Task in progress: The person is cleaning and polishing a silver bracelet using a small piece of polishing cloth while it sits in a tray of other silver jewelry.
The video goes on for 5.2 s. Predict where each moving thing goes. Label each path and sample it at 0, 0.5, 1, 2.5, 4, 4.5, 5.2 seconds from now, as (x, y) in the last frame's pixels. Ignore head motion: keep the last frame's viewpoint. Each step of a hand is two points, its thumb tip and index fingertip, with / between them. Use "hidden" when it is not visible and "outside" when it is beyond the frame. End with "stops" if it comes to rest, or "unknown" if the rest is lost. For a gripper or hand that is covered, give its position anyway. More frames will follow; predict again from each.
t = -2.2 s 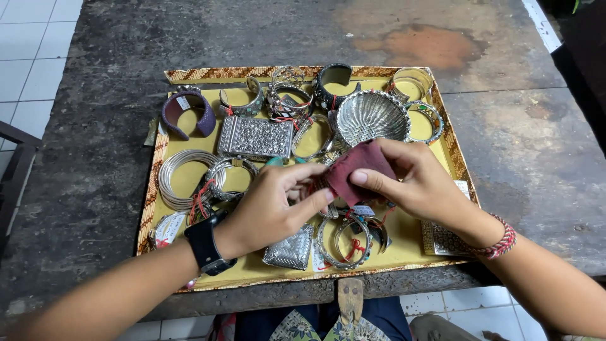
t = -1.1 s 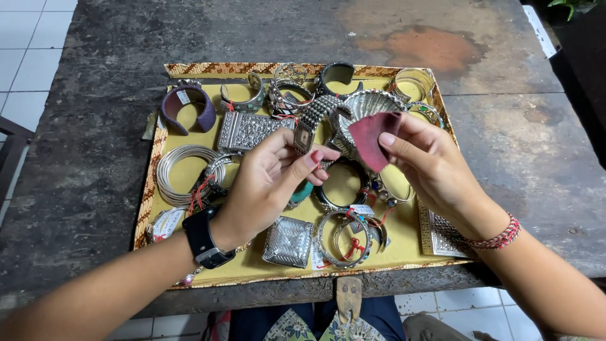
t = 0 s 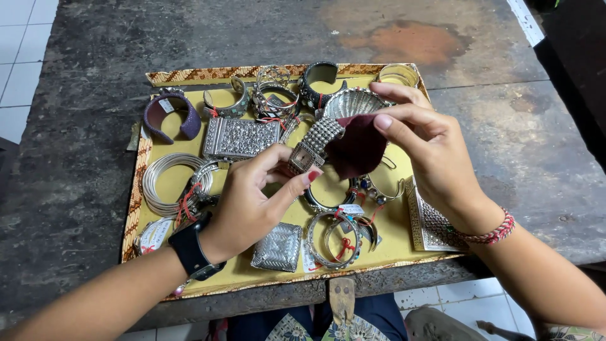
maroon polishing cloth: (358, 144) (394, 112) (343, 175) (344, 161) (359, 159) (369, 148) (353, 179)
silver beaded watch-style bracelet: (317, 144) (336, 173) (308, 175) (326, 183) (337, 186) (342, 191) (348, 193)
left hand: (310, 180)/(307, 173) (320, 198)/(315, 178) (314, 188)/(310, 168) (314, 198)/(326, 189) (330, 215)/(322, 203) (325, 214)/(328, 203) (326, 213)/(328, 203)
right hand: (379, 122)/(369, 123) (434, 94)/(431, 94) (344, 174)/(334, 150) (351, 198)/(334, 135) (350, 167)/(333, 161) (380, 122)/(341, 130) (372, 133)/(350, 149)

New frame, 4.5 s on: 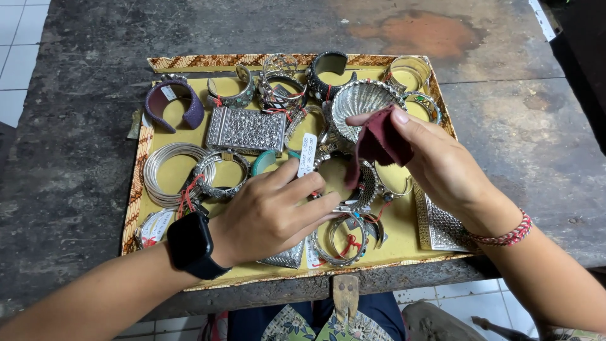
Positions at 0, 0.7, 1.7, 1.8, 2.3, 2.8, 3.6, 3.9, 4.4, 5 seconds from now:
maroon polishing cloth: (381, 141) (362, 173) (365, 182) (365, 179) (365, 172) (359, 169) (349, 169) (347, 169) (361, 171) (371, 195)
silver beaded watch-style bracelet: (350, 186) (356, 187) (340, 186) (339, 185) (338, 181) (328, 162) (335, 175) (339, 183) (335, 165) (339, 181)
left hand: (332, 208)/(335, 197) (333, 207)/(336, 197) (326, 178)/(337, 167) (328, 187)/(341, 170) (339, 205)/(326, 178) (323, 175)/(324, 150) (338, 199)/(325, 181) (342, 207)/(332, 183) (328, 182)/(330, 155) (335, 198)/(336, 170)
right hand: (394, 114)/(351, 122) (384, 125)/(360, 141) (359, 170)/(350, 167) (360, 169)/(349, 164) (367, 161)/(359, 151) (362, 169)/(356, 144) (349, 177)/(353, 160) (350, 178)/(357, 167) (357, 189)/(340, 151) (374, 180)/(359, 168)

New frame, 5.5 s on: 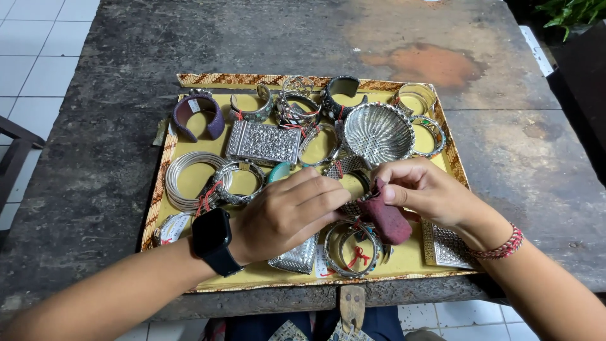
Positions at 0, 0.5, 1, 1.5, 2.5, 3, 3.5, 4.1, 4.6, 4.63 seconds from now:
maroon polishing cloth: (386, 217) (380, 212) (378, 206) (383, 209) (380, 202) (376, 171) (388, 167) (381, 189) (378, 178) (377, 180)
silver beaded watch-style bracelet: (347, 180) (349, 180) (349, 177) (349, 179) (345, 178) (338, 165) (339, 164) (347, 186) (349, 170) (348, 172)
left hand: (339, 211)/(352, 197) (340, 212)/(353, 194) (338, 211)/(351, 191) (342, 216)/(351, 199) (346, 213)/(348, 194) (330, 184)/(327, 160) (323, 172)/(328, 162) (342, 201)/(352, 169) (336, 195)/(341, 156) (336, 196)/(342, 158)
right hand: (381, 194)/(390, 204) (378, 192)/(375, 191) (377, 185)/(368, 188) (379, 187)/(382, 200) (376, 179)/(381, 208) (386, 147)/(379, 175) (395, 152)/(390, 130) (369, 192)/(355, 168) (382, 168)/(375, 158) (380, 171)/(378, 163)

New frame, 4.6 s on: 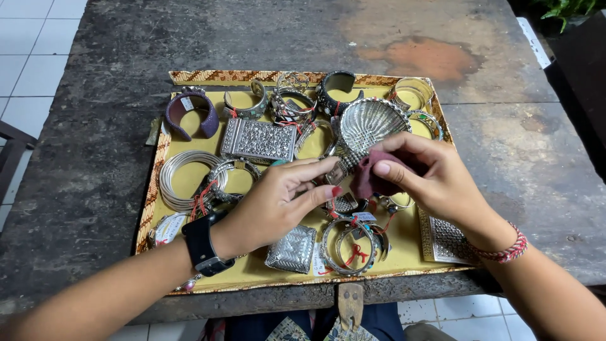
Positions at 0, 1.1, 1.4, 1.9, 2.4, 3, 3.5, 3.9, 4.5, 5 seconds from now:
maroon polishing cloth: (374, 176) (382, 174) (381, 183) (377, 192) (371, 203) (367, 204) (392, 199) (381, 223) (377, 206) (371, 201)
silver beaded watch-style bracelet: (345, 169) (345, 165) (354, 172) (357, 177) (355, 194) (348, 189) (360, 201) (351, 199) (340, 197) (331, 195)
left hand: (333, 194)/(338, 155) (335, 190)/(345, 148) (335, 199)/(341, 156) (333, 199)/(341, 159) (336, 206)/(353, 186) (340, 214)/(353, 193) (341, 216)/(354, 189) (340, 231)/(357, 208) (340, 219)/(352, 188) (338, 211)/(350, 177)
right hand: (377, 167)/(374, 160) (384, 168)/(376, 153) (377, 177)/(376, 158) (384, 181)/(374, 160) (364, 208)/(369, 198) (376, 196)/(372, 198) (394, 193)/(376, 191) (379, 212)/(412, 210) (383, 190)/(377, 195) (373, 181)/(363, 185)

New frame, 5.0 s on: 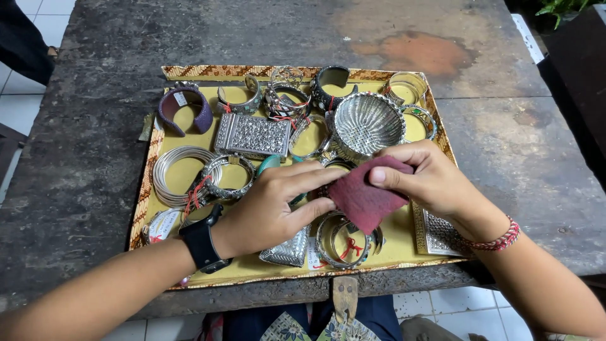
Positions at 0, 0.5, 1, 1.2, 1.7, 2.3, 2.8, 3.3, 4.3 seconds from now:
maroon polishing cloth: (367, 195) (371, 198) (374, 204) (370, 199) (371, 202) (374, 199) (373, 198) (372, 201) (373, 218)
silver beaded watch-style bracelet: (327, 189) (329, 192) (334, 196) (325, 195) (329, 196) (332, 188) (331, 190) (331, 194) (331, 211)
left hand: (334, 205)/(345, 171) (339, 208)/(345, 182) (338, 212)/(340, 187) (335, 204)/(341, 189) (327, 209)/(335, 193) (329, 201)/(332, 183) (327, 201)/(335, 185) (331, 205)/(339, 189) (341, 221)/(345, 204)
right hand: (369, 175)/(359, 179) (366, 182)/(358, 188) (361, 203)/(364, 205) (365, 183)/(364, 196) (364, 185)/(364, 200) (368, 181)/(361, 186) (365, 183)/(356, 191) (361, 185)/(364, 205) (365, 201)/(376, 216)

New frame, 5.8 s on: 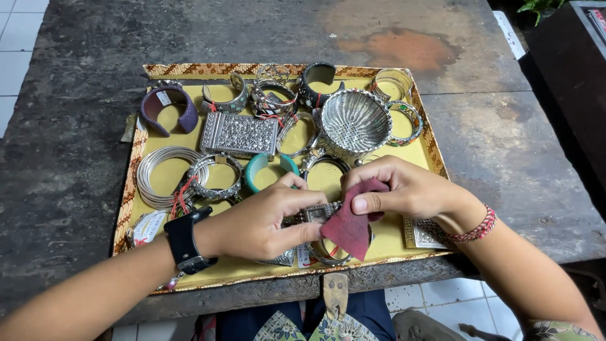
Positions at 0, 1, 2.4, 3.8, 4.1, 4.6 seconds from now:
maroon polishing cloth: (354, 220) (354, 202) (348, 209) (355, 217) (349, 215) (348, 209)
silver beaded watch-style bracelet: (320, 213) (321, 193) (328, 190) (324, 203) (322, 206) (323, 200)
left hand: (324, 233)/(339, 219) (318, 211)/(326, 208) (316, 212)/(342, 193) (322, 223)/(308, 219) (320, 224)/(317, 212) (318, 213)/(331, 197)
right hand: (348, 208)/(349, 213) (354, 187)/(338, 176) (347, 195)/(332, 171) (354, 198)/(341, 195) (343, 218)/(338, 205) (344, 201)/(346, 198)

